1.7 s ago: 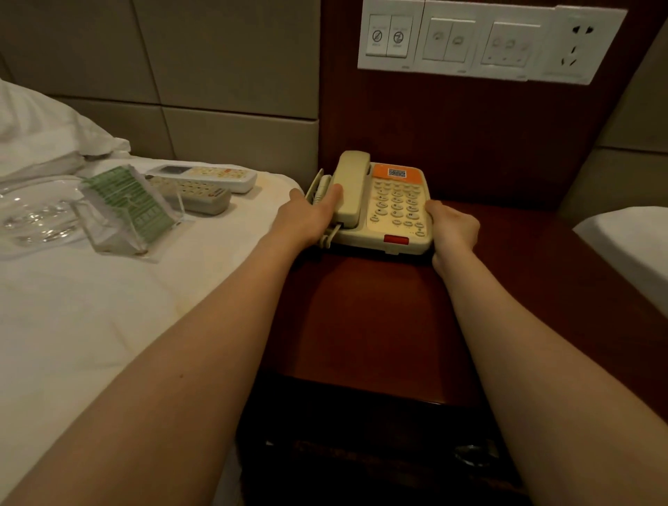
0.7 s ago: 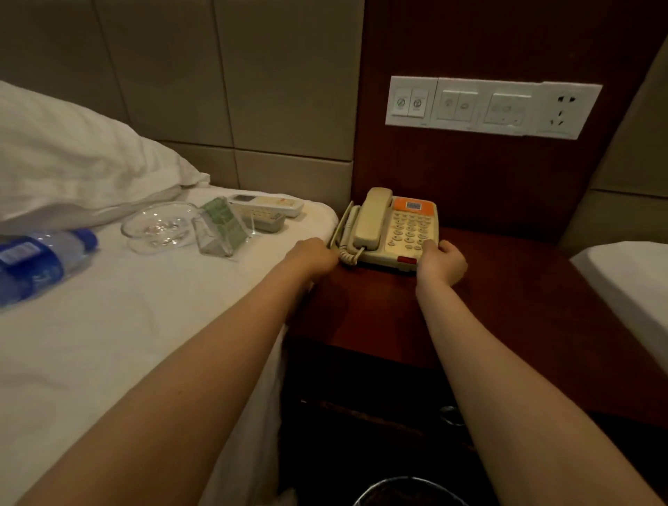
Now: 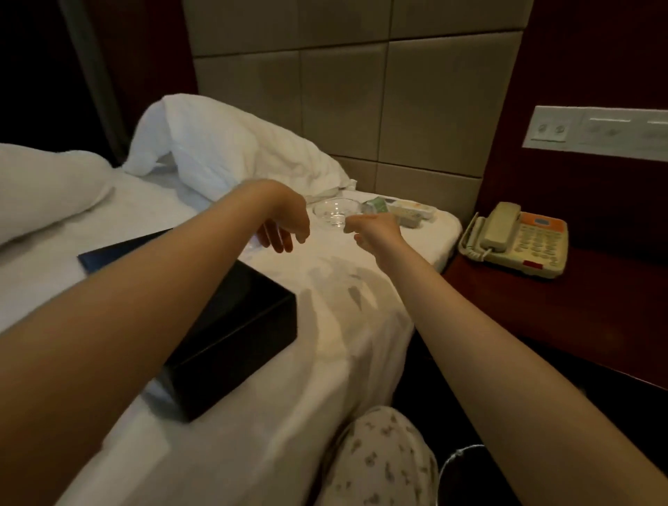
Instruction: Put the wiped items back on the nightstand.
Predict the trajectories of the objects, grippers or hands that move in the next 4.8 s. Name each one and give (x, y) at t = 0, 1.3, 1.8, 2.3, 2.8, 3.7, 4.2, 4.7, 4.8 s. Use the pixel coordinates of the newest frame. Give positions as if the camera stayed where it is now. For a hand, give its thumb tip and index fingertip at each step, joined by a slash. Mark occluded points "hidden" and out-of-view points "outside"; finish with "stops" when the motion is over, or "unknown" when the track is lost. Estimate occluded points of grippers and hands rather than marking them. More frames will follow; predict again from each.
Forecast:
black tissue box: (214, 313) (288, 298) (450, 303) (637, 319) (643, 307) (616, 259) (610, 255) (616, 263) (616, 263)
left hand: (305, 237)/(298, 237) (251, 247)/(288, 280) (438, 305)/(464, 290) (628, 396)/(619, 311) (623, 349)/(618, 294) (596, 276)/(594, 243) (587, 265)/(586, 239) (505, 266)/(501, 256) (477, 269)/(471, 265)
right hand: (343, 232)/(343, 228) (309, 269)/(327, 264) (472, 278)/(508, 280) (660, 322)/outside outside (642, 284)/(635, 251) (630, 278)/(628, 245) (549, 279)/(533, 265) (521, 273)/(503, 261)

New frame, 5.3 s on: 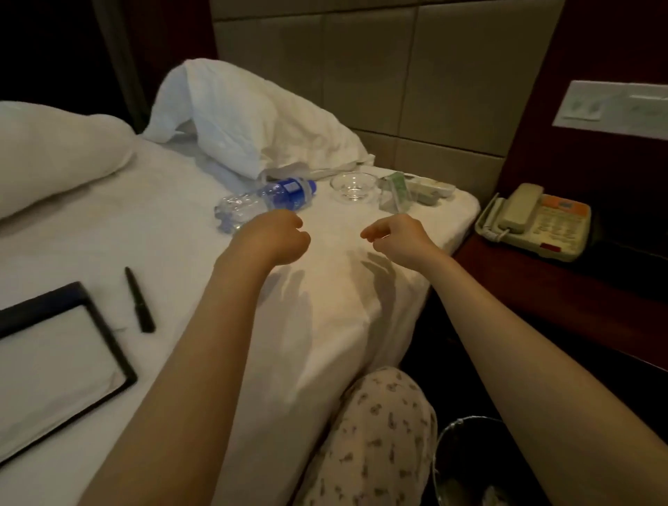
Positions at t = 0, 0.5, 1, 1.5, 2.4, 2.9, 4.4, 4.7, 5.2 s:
notepad in black holder: (47, 370) (47, 370) outside (94, 337) (518, 301) outside outside outside outside
black pen: (139, 300) (139, 300) (118, 298) (191, 274) (551, 281) outside outside outside outside
left hand: (301, 231)/(302, 219) (1, 331)/outside outside (83, 295)/(86, 296) (490, 291)/(480, 289) outside outside outside outside
right hand: (382, 241)/(361, 234) (191, 276)/(188, 277) (130, 301)/(145, 310) (188, 271)/(202, 279) (544, 287)/(561, 297) outside outside outside outside

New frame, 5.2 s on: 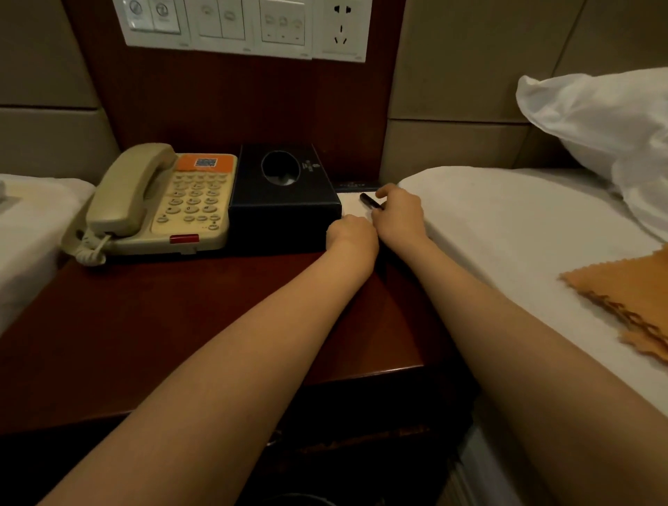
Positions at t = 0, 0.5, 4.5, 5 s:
left hand: (355, 230)/(353, 225) (356, 221)/(358, 217) (395, 251)/(374, 222) (405, 251)/(378, 223)
right hand: (385, 207)/(380, 196) (368, 216)/(362, 192) (398, 245)/(410, 223) (413, 235)/(436, 219)

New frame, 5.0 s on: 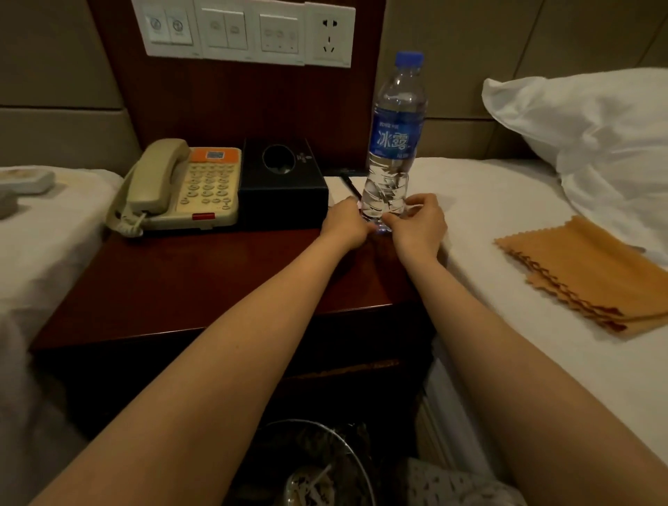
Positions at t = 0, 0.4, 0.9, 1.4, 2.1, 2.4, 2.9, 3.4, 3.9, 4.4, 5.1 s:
clear glass ashtray: hidden outside outside outside outside outside (50, 214) (244, 242) (299, 249) (298, 247) (306, 242)
acrylic stand with green card: hidden outside outside outside outside outside (141, 204) (318, 223) (369, 232) (364, 226) (367, 237)
left hand: (380, 225)/(359, 203) (247, 207)/(254, 184) outside outside outside outside outside (183, 253)/(193, 244) (256, 254)/(258, 249) (236, 239)/(235, 241) outside
right hand: (386, 212)/(405, 200) (290, 210)/(296, 202) (53, 226)/(44, 219) outside outside outside (104, 221)/(183, 180) (291, 231)/(357, 212) (340, 239)/(407, 222) (344, 210)/(394, 195) (76, 192)/(87, 174)

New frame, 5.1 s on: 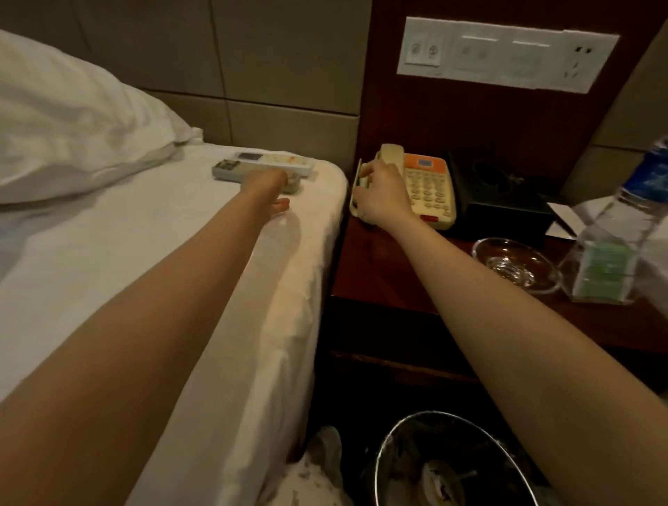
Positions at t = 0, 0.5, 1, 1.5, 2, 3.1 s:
grey remote control: (250, 173) (263, 178) (275, 186) (274, 190) (329, 220) (392, 260)
white remote control: (273, 162) (276, 161) (274, 161) (302, 186) (373, 223) (449, 266)
left hand: (282, 185)/(273, 178) (257, 163)/(249, 164) (274, 161)/(233, 162) (269, 178)/(256, 180) (352, 207)/(320, 213) (409, 251)/(364, 238)
right hand: (358, 185)/(362, 171) (298, 166)/(293, 146) (287, 178)/(291, 172) (296, 191)/(294, 192) (365, 248)/(362, 236) (426, 285)/(442, 269)

